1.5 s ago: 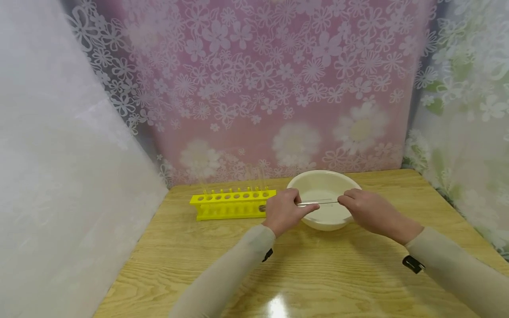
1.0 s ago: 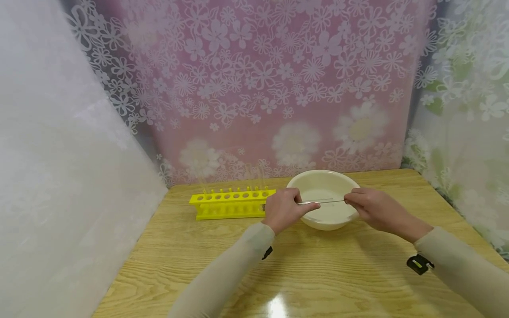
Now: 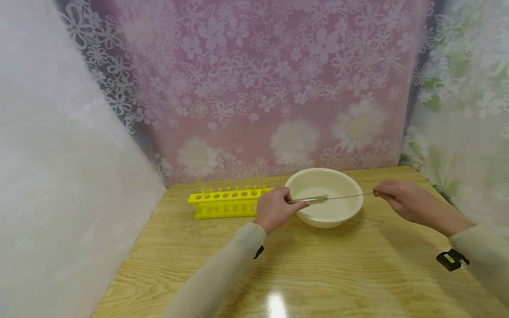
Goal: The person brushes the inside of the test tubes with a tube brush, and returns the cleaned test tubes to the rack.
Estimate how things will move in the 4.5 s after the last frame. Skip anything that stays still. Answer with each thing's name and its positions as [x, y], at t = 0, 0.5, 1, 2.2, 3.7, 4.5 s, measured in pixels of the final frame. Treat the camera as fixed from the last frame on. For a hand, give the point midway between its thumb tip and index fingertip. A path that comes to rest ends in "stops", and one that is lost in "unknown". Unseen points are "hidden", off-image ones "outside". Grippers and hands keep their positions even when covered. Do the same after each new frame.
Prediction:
wire tube brush: [334, 198] [346, 197] [351, 193] [302, 203] [346, 195] [320, 200]
right hand: [379, 195] [394, 194] [396, 190] [342, 203] [391, 190] [362, 193]

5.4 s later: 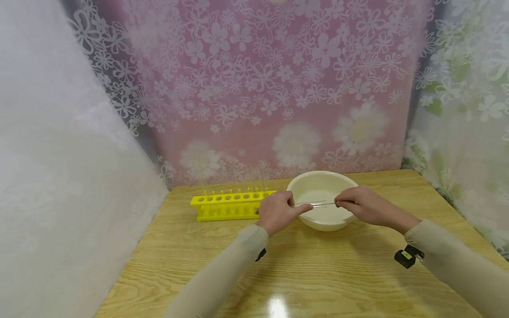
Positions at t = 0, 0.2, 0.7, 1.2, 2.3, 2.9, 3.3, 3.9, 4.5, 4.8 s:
wire tube brush: [310, 205] [312, 206] [337, 198] [361, 192] [369, 190] [367, 193] stops
clear glass test tube: [286, 208] [287, 208] [278, 206] [271, 207] [277, 202] [281, 197] [283, 195] [284, 195] [272, 193] [261, 184]
left hand: [307, 209] [308, 209] [294, 208] [287, 208] [294, 206] [296, 201] [298, 199] [299, 200] [291, 193] [274, 181]
right hand: [340, 204] [344, 204] [380, 191] [405, 185] [415, 183] [413, 184] [414, 184] [413, 185] stops

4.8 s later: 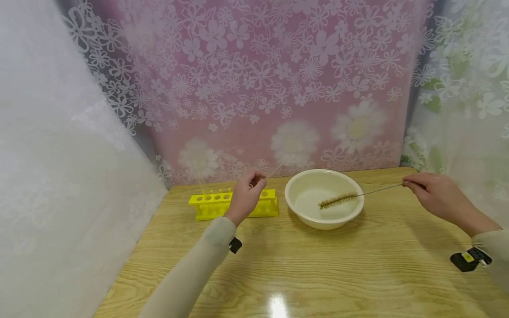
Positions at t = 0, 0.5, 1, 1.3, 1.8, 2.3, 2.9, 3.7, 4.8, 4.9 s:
wire tube brush: [363, 194] [361, 194] [363, 195] [363, 195] [362, 195] [359, 194] [353, 198] stops
clear glass test tube: [259, 183] [231, 168] [227, 165] [231, 169] [239, 180] [242, 185] stops
left hand: [273, 179] [245, 165] [238, 164] [242, 167] [249, 176] [251, 185] [249, 185] [209, 186] stops
right hand: [408, 182] [405, 182] [405, 182] [405, 183] [406, 182] [402, 181] [390, 185] stops

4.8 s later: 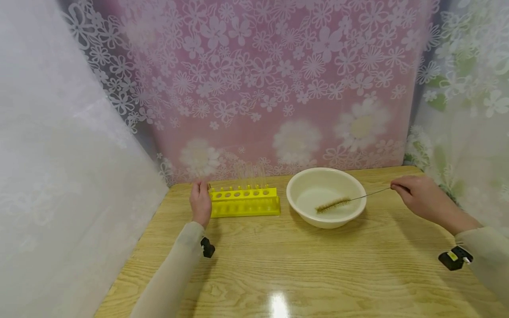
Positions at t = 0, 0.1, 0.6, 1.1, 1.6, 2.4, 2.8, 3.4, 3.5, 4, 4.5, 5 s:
wire tube brush: [356, 198] [356, 198] [357, 198] [357, 190] [359, 184] stops
clear glass test tube: [205, 185] [205, 185] [205, 184] [205, 184] [202, 175] [205, 165] [231, 175] [268, 194] [272, 194] [282, 199] stops
left hand: [211, 183] [211, 183] [212, 183] [212, 182] [209, 173] [216, 162] [244, 173] [280, 193] [285, 194] [298, 201] [300, 202] [303, 201]
right hand: [394, 187] [394, 187] [395, 187] [398, 179] [402, 172] [406, 170] [406, 171] [406, 170] [406, 170] [410, 171] stops

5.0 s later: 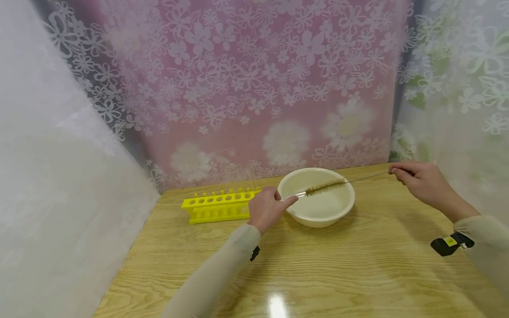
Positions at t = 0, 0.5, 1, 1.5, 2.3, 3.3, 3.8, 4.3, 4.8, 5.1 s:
wire tube brush: [350, 181] [343, 187] [326, 194] [305, 198] [296, 200] [298, 200] stops
clear glass test tube: [275, 201] [278, 202] [280, 203] [284, 203] [287, 201] stops
left hand: [293, 201] [298, 203] [301, 202] [305, 203] [308, 200] stops
right hand: [394, 169] [386, 174] [368, 180] [345, 187] [335, 193] [337, 197] [341, 198] [338, 196] [340, 199] [343, 201]

